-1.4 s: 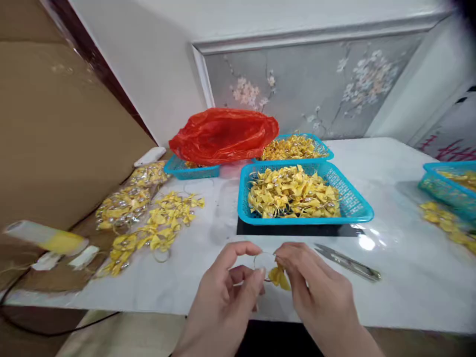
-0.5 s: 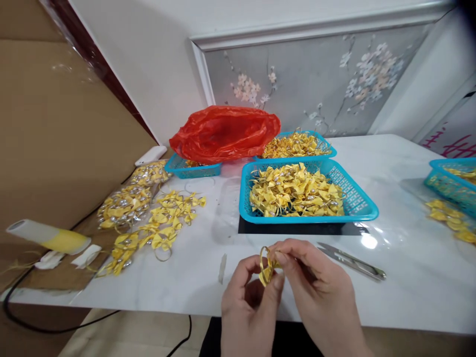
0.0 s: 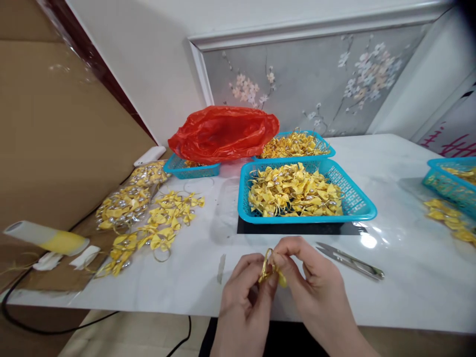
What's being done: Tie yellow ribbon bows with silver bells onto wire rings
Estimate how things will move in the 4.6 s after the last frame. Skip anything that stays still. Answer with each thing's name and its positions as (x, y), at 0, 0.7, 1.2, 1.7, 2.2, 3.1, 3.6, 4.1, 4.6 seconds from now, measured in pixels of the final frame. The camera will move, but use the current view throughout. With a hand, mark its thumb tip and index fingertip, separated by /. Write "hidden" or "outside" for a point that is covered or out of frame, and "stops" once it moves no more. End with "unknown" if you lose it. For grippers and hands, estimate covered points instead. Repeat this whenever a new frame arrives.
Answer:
yellow ribbon bow with bell and wire ring: (271, 270) (279, 288) (276, 285) (282, 271) (268, 253) (265, 229) (271, 232) (273, 235) (272, 238)
metal thread snips: (351, 261) (351, 261) (351, 261) (351, 253) (348, 257) (292, 239) (292, 248) (307, 256) (313, 239)
thin yellow thread: hidden (315, 227) (333, 243) hidden hidden (269, 251) (276, 255) hidden hidden
left hand: (276, 271)/(288, 279) (269, 286)/(283, 286) (285, 283)/(275, 267) (280, 273)/(276, 255) (272, 259)/(278, 253) (275, 230)/(272, 222) (276, 233)/(279, 225) (276, 243)/(284, 226) (280, 241)/(276, 235)
right hand: (279, 254)/(275, 268) (326, 200)/(326, 204) (347, 209)/(349, 209) (344, 253)/(335, 244) (340, 256)/(330, 256) (291, 242)/(286, 266) (291, 245)/(294, 276) (307, 259)/(289, 255) (319, 245)/(310, 238)

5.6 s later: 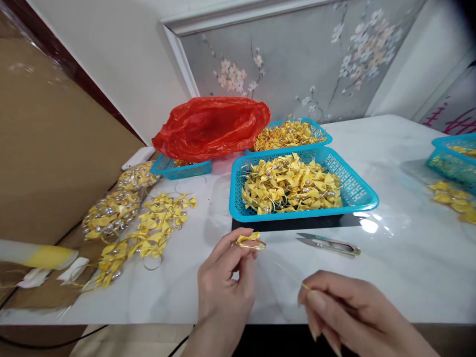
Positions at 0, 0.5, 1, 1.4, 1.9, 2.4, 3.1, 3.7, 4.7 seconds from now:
yellow ribbon bow with bell and wire ring: (250, 241) (263, 240) (271, 250) (262, 253) (262, 247) (261, 245) (274, 271) (269, 271) (275, 279)
thin yellow thread: (292, 276) (271, 290) (278, 262) (283, 244) (283, 242) (287, 250) (293, 264) hidden (317, 250)
left hand: (248, 248)/(266, 252) (257, 236)/(270, 257) (281, 258)/(281, 269) (267, 262)/(270, 279) (270, 255)/(278, 263) (264, 257)/(272, 270) (265, 259)/(269, 278) (277, 256)/(258, 276) (278, 262)/(262, 272)

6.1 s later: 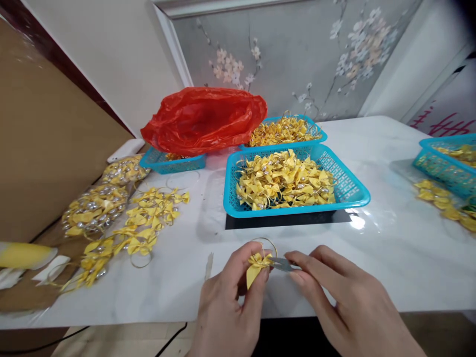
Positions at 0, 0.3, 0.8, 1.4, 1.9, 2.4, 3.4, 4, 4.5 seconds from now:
yellow ribbon bow with bell and wire ring: (258, 265) (260, 267) (260, 265) (256, 260) (244, 262) (229, 267) (244, 257) (249, 275) (249, 267)
metal thread snips: (286, 264) (283, 266) (283, 261) (291, 255) (308, 247) (331, 257) stops
left hand: (262, 268)/(260, 247) (267, 269)/(269, 249) (271, 265)/(272, 249) (263, 260)/(260, 243) (256, 261)/(249, 249) (238, 273)/(235, 257) (230, 292)/(251, 268) (234, 268)/(236, 287) (228, 277)/(226, 274)
right hand: (299, 274)/(284, 258) (297, 272)/(281, 262) (292, 266)/(275, 260) (302, 268)/(284, 252) (313, 253)/(301, 238) (260, 257)/(251, 275) (248, 280)/(247, 285) (243, 288)/(237, 300) (251, 285)/(252, 306)

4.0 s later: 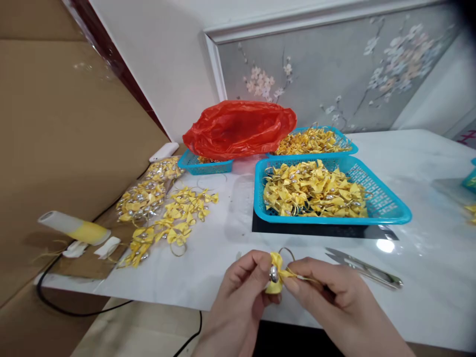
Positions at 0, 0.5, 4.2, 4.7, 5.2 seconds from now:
yellow ribbon bow with bell and wire ring: (276, 273) (275, 264) (217, 203) stops
left hand: (274, 258)/(275, 276) (270, 265)/(265, 263) (112, 262)/(104, 255) (104, 257)/(105, 257) (237, 299)/(244, 273)
right hand: (282, 278)/(272, 289) (289, 277)/(287, 298) unknown

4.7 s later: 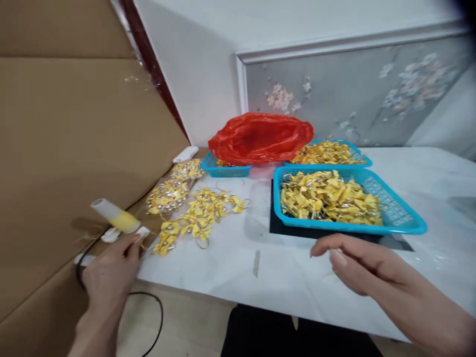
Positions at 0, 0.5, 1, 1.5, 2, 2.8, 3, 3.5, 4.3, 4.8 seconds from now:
yellow ribbon bow with bell and wire ring: hidden hidden hidden hidden hidden hidden hidden hidden (316, 176) (351, 192)
left hand: (141, 239)/(141, 239) (268, 279)/(272, 259) (373, 288)/(376, 307) (355, 272)/(365, 282) (358, 266)/(362, 276) (365, 268)/(334, 265) (374, 278)/(344, 272) (303, 193)/(310, 190) (310, 172)/(315, 169) (346, 186)/(339, 181)
right hand: (328, 251)/(314, 259) (364, 247)/(334, 251) (401, 247)/(367, 251) (401, 269)/(386, 277) (392, 248)/(408, 269) (415, 234)/(416, 261) (441, 239)/(438, 263) (443, 240)/(413, 230) (405, 230)/(383, 255) (399, 220)/(367, 236)

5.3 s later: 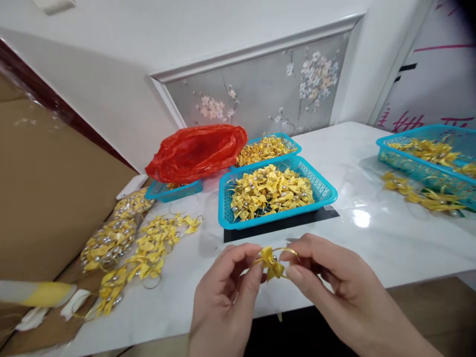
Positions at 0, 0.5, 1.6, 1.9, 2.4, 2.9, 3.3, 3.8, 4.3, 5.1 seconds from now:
yellow ribbon bow with bell and wire ring: (271, 264) (267, 280) (267, 273) (271, 276) (279, 282) (276, 274) (274, 276) (270, 274) (270, 274) (246, 268)
left hand: (267, 264)/(264, 253) (250, 272)/(270, 263) (258, 270)/(268, 275) (268, 266)/(265, 279) (275, 275)/(272, 288) (275, 281)/(267, 261) (277, 278)/(268, 273) (269, 282)/(265, 276) (265, 277)/(267, 266) (246, 276)/(245, 264)
right hand: (287, 266)/(281, 277) (281, 260)/(277, 280) (282, 274)/(276, 283) (274, 264)/(282, 284) (274, 258)/(282, 285) (271, 251)/(281, 277) (275, 249)/(281, 276) (281, 275)/(283, 293) (280, 270)/(283, 289) (294, 252)/(281, 247)

